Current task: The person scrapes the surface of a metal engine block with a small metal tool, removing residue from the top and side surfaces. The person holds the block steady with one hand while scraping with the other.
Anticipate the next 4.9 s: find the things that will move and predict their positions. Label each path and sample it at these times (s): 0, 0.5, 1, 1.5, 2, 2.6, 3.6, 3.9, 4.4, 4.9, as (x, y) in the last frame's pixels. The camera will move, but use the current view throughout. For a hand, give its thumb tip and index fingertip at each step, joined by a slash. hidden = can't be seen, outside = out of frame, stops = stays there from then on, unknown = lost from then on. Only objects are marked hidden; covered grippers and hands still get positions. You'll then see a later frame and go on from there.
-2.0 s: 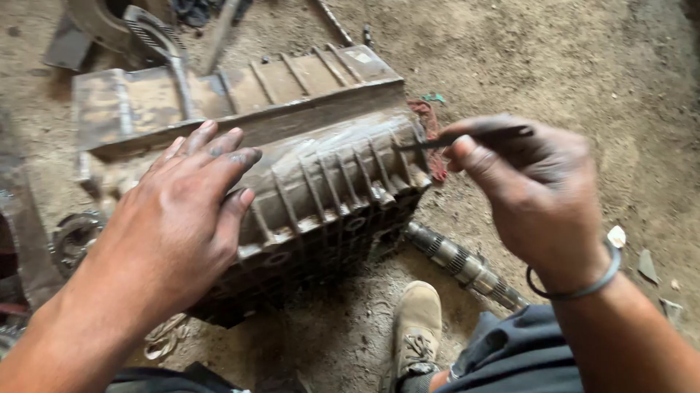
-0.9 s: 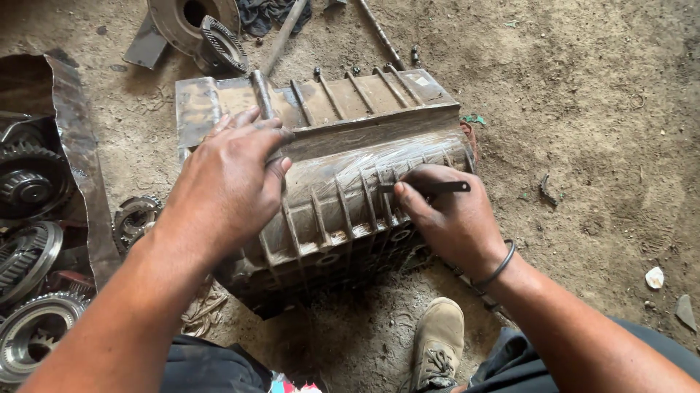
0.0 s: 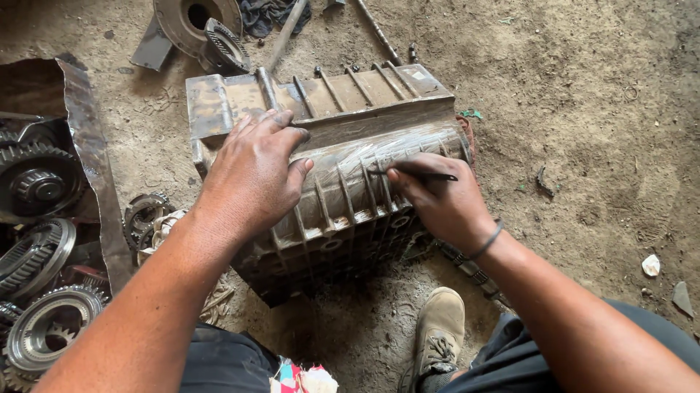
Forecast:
thin dark metal scraper blade: (413, 174) (411, 166) (409, 177) (412, 173) (400, 182) (414, 162) (404, 167) (421, 162) (420, 161) (430, 149)
left hand: (311, 162)/(301, 135) (309, 162)/(300, 137) (325, 188)/(307, 155) (325, 187)/(307, 153) (325, 185)/(308, 151) (324, 185)/(305, 156) stops
right hand: (389, 176)/(387, 171) (389, 168)/(385, 163) (386, 196)/(380, 190) (393, 178)/(390, 177) (381, 188)/(387, 194) (390, 164)/(384, 182) (387, 160)/(387, 158) (397, 167)/(402, 170) (401, 159)/(405, 175) (406, 147)/(402, 166)

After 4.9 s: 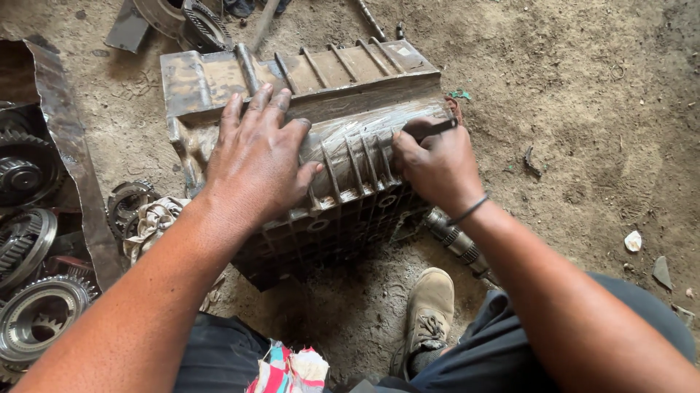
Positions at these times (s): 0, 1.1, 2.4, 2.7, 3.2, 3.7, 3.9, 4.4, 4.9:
thin dark metal scraper blade: (421, 133) (407, 154) (421, 144) (417, 141) (417, 146) (419, 140) (432, 130) (436, 127) (423, 130)
right hand: (397, 132)/(393, 151) (391, 162)/(404, 172) (395, 157)/(395, 158) (395, 144)/(398, 145) (393, 167)/(405, 173) (400, 148)/(401, 174) (408, 129)/(400, 153) (407, 131)/(403, 150) (397, 138)/(391, 157)

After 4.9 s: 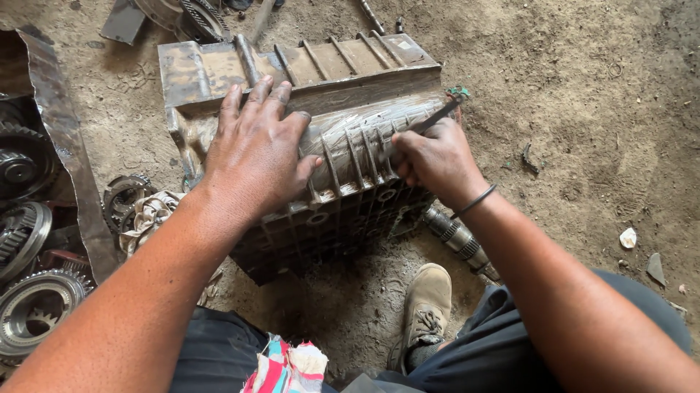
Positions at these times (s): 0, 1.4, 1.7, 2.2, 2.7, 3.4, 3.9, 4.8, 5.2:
right hand: (399, 132)/(393, 151) (393, 131)/(392, 125) (399, 143)/(394, 136) (399, 142)/(395, 133) (396, 120)/(402, 133) (398, 124)/(396, 133) (391, 130)/(390, 135) (404, 128)/(406, 134) (405, 153)/(415, 165)

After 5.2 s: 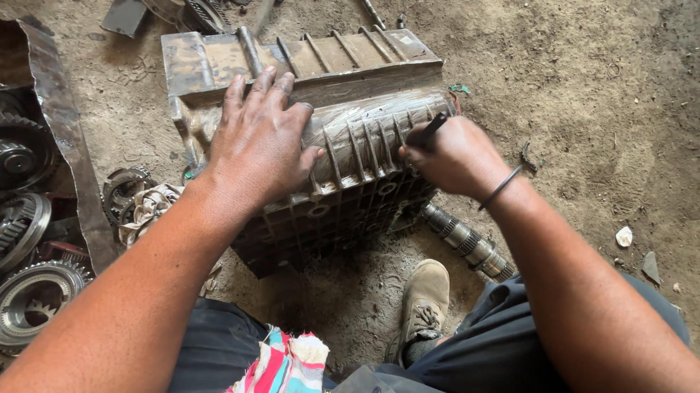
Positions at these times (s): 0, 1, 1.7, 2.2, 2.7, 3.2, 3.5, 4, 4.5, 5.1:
thin dark metal scraper blade: (425, 133) (430, 128) (427, 126) (418, 122) (435, 128) (416, 126) (444, 117) (424, 136) (434, 148) (428, 140)
right hand: (403, 148)/(414, 160) (407, 146)/(418, 157) (409, 147)/(415, 163) (405, 141)/(415, 158) (406, 134)/(403, 153) (401, 141)/(415, 161) (408, 122)/(403, 139) (397, 143)/(404, 145) (404, 136)/(414, 145) (404, 149)/(406, 153)

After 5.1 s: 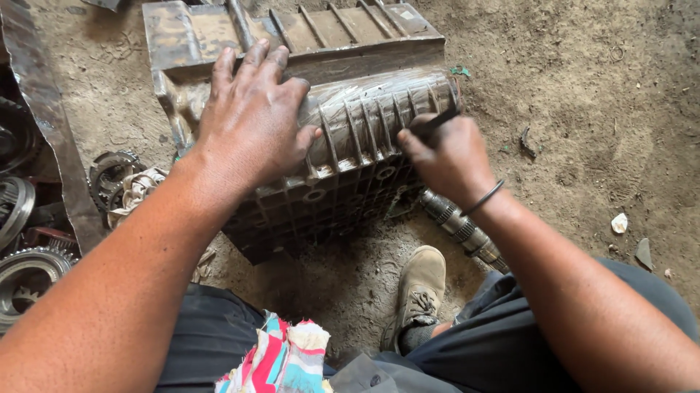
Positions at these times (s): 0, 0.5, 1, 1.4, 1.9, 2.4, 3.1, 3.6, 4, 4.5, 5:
thin dark metal scraper blade: (430, 124) (438, 111) (424, 118) (431, 112) (433, 109) (425, 116) (438, 107) (436, 114) (432, 120) (451, 106) (440, 101)
right hand: (405, 133)/(407, 138) (406, 132)/(406, 142) (408, 125)/(412, 136) (407, 127)/(412, 149) (406, 115)/(408, 124) (400, 132)/(405, 137) (399, 122)/(402, 136) (407, 122)/(409, 136) (408, 132)/(412, 151) (408, 117)/(402, 127) (404, 99)/(407, 106)

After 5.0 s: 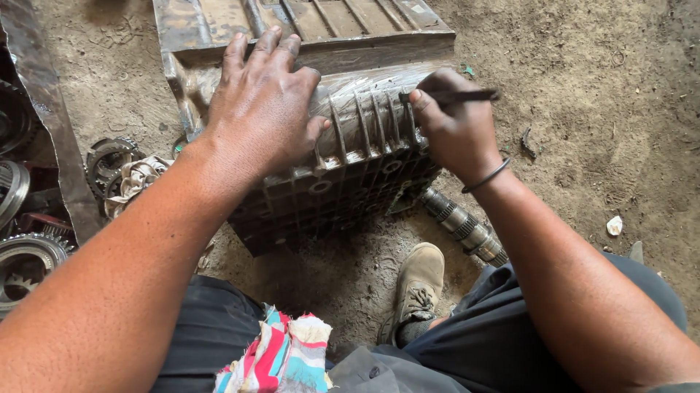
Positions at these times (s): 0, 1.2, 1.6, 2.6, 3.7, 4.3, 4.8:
thin dark metal scraper blade: (450, 96) (397, 66) (445, 29) (486, 74) (451, 81) (461, 80) (446, 84)
ribbed metal engine block: (310, 111) (309, 106) (311, 109) (309, 111) (289, 118) (283, 112) (281, 110)
left hand: (317, 126)/(298, 90) (319, 124)/(299, 94) (316, 126)/(295, 98) (333, 110)/(310, 30) (363, 100)/(324, 18) stops
right hand: (414, 93)/(416, 100) (389, 70)/(386, 41) (436, 22)/(425, 10) (464, 76)/(458, 78) (430, 89)/(429, 98) (431, 86)/(422, 98) (420, 91)/(424, 107)

